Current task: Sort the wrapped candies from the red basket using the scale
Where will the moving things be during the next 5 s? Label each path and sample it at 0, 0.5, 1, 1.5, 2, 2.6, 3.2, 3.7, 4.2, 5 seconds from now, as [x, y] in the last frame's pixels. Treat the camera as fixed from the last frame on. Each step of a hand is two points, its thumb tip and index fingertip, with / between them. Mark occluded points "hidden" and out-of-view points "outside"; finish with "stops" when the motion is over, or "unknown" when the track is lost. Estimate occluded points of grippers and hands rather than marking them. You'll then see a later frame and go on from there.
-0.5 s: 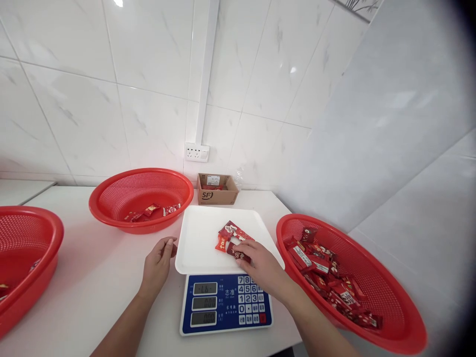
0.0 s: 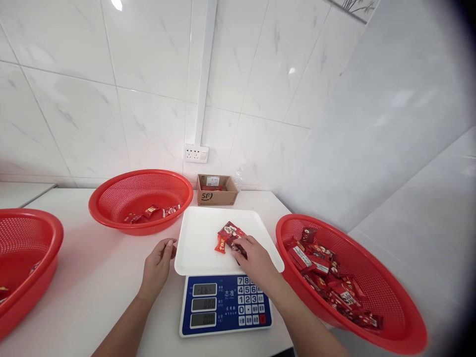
small orange candy: [221, 245] [221, 245] [221, 245] [221, 245] [217, 243] [215, 240] [215, 240] [215, 240] [216, 241] [214, 235]
left hand: [173, 241]/[177, 242] [174, 241]/[177, 243] [175, 241]/[178, 243] [174, 241]/[178, 243] [174, 242]/[178, 243] [174, 241]/[179, 243] [174, 241]/[179, 243] [168, 241]/[171, 241] [220, 247]/[222, 237] [212, 238]/[222, 230]
right hand: [235, 250]/[231, 244] [240, 242]/[235, 239] [245, 240]/[238, 234] [234, 245]/[228, 241] [219, 246]/[216, 242] [239, 243]/[235, 232] [240, 243]/[236, 232] [278, 295]/[284, 313] [268, 279]/[262, 281] [267, 282]/[262, 287]

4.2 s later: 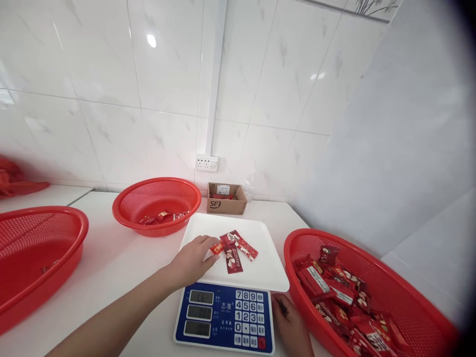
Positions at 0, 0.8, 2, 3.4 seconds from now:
left hand: [217, 254]/[222, 244] [213, 245]/[224, 238] [220, 237]/[221, 234] [255, 267]/[252, 242]
right hand: [271, 296]/[265, 299] [270, 301]/[265, 305] stops

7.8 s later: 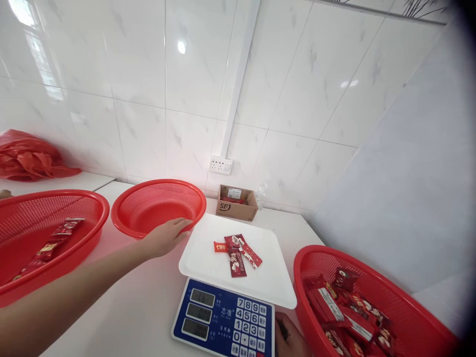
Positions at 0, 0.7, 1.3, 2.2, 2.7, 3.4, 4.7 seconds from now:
dark red candy packet: [237, 264] [237, 264] [240, 267] hidden hidden [160, 209] [160, 209]
red and white candy packet: [234, 242] [234, 242] [244, 245] hidden hidden hidden hidden
long red candy packet: [251, 256] [251, 256] [254, 259] [223, 203] [168, 216] stops
left hand: [191, 232]/[193, 223] [206, 232]/[219, 226] [249, 286]/[258, 254] [227, 207]/[224, 207] [181, 210]/[179, 202] [174, 235]/[176, 227] [183, 247]/[185, 244]
right hand: [272, 316]/[266, 320] [271, 316]/[266, 321] [272, 315]/[265, 320] [272, 317]/[267, 322] [272, 317]/[266, 320] [280, 325]/[273, 330] [346, 326]/[336, 313]

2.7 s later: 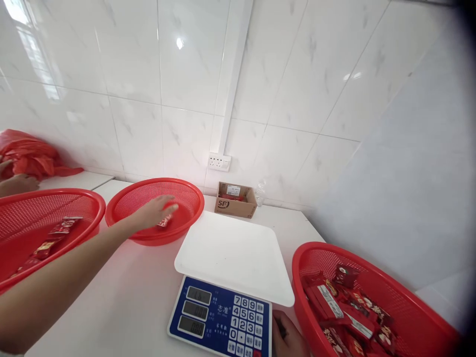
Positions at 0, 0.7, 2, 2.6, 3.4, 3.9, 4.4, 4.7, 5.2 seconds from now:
dark red candy packet: hidden hidden [339, 317] [258, 256] [222, 250] stops
red candy packet with white lettering: hidden hidden hidden hidden hidden [346, 293] [243, 241] [231, 227] [231, 227]
red candy with white spots: hidden hidden hidden hidden hidden hidden [266, 262] [254, 249] [246, 244]
left hand: [177, 208]/[175, 200] [169, 233]/[171, 225] [179, 245]/[181, 242] stops
right hand: [270, 315]/[264, 318] [277, 323]/[270, 328] [345, 324]/[335, 311] [271, 255]/[278, 230] unknown

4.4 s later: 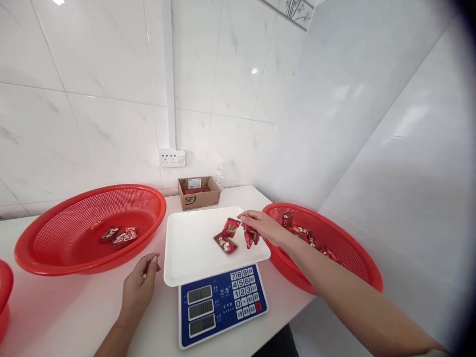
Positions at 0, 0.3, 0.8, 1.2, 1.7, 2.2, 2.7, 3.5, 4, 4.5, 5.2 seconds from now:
red candy packet with white lettering: [231, 227] [216, 219] stops
red candy with white spots: [249, 236] [236, 231] [227, 229] [210, 230] stops
red candy with white spots: hidden hidden [236, 244] [221, 243] [223, 234] [221, 240] [224, 238] [229, 236] [230, 235] [233, 236] [224, 233]
dark red candy packet: hidden hidden [253, 249] [245, 244] [235, 239] [252, 246] [252, 246] [252, 246] [250, 250] [247, 251] [230, 249]
right hand: [241, 216]/[241, 222] [234, 216]/[232, 214] [234, 230]/[231, 227] [221, 226]/[215, 223] [229, 242]/[224, 223] [220, 250]/[214, 232] [215, 239]/[209, 226] [226, 228]/[216, 220] [250, 245]/[237, 235] [246, 244]/[229, 242] [229, 236]/[222, 228]

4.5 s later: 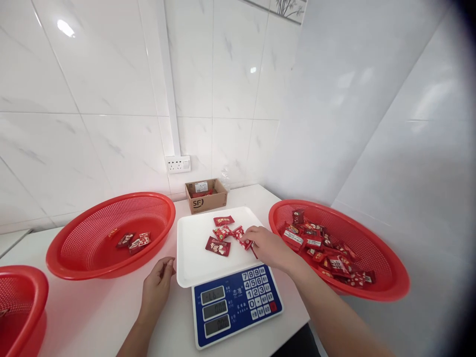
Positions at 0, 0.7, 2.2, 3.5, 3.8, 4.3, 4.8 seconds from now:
red candy with white spots: [242, 237] [233, 234] [236, 225] hidden hidden hidden hidden
dark red candy packet: [254, 250] [238, 249] hidden [239, 234] stops
small orange candy: hidden hidden hidden hidden hidden [302, 228] [235, 226]
right hand: [255, 244]/[238, 242] [237, 237]/[230, 229] [235, 236]/[228, 231] [321, 265]/[313, 254] [304, 246]/[303, 241] [304, 226]/[301, 226] [242, 223]/[239, 225]

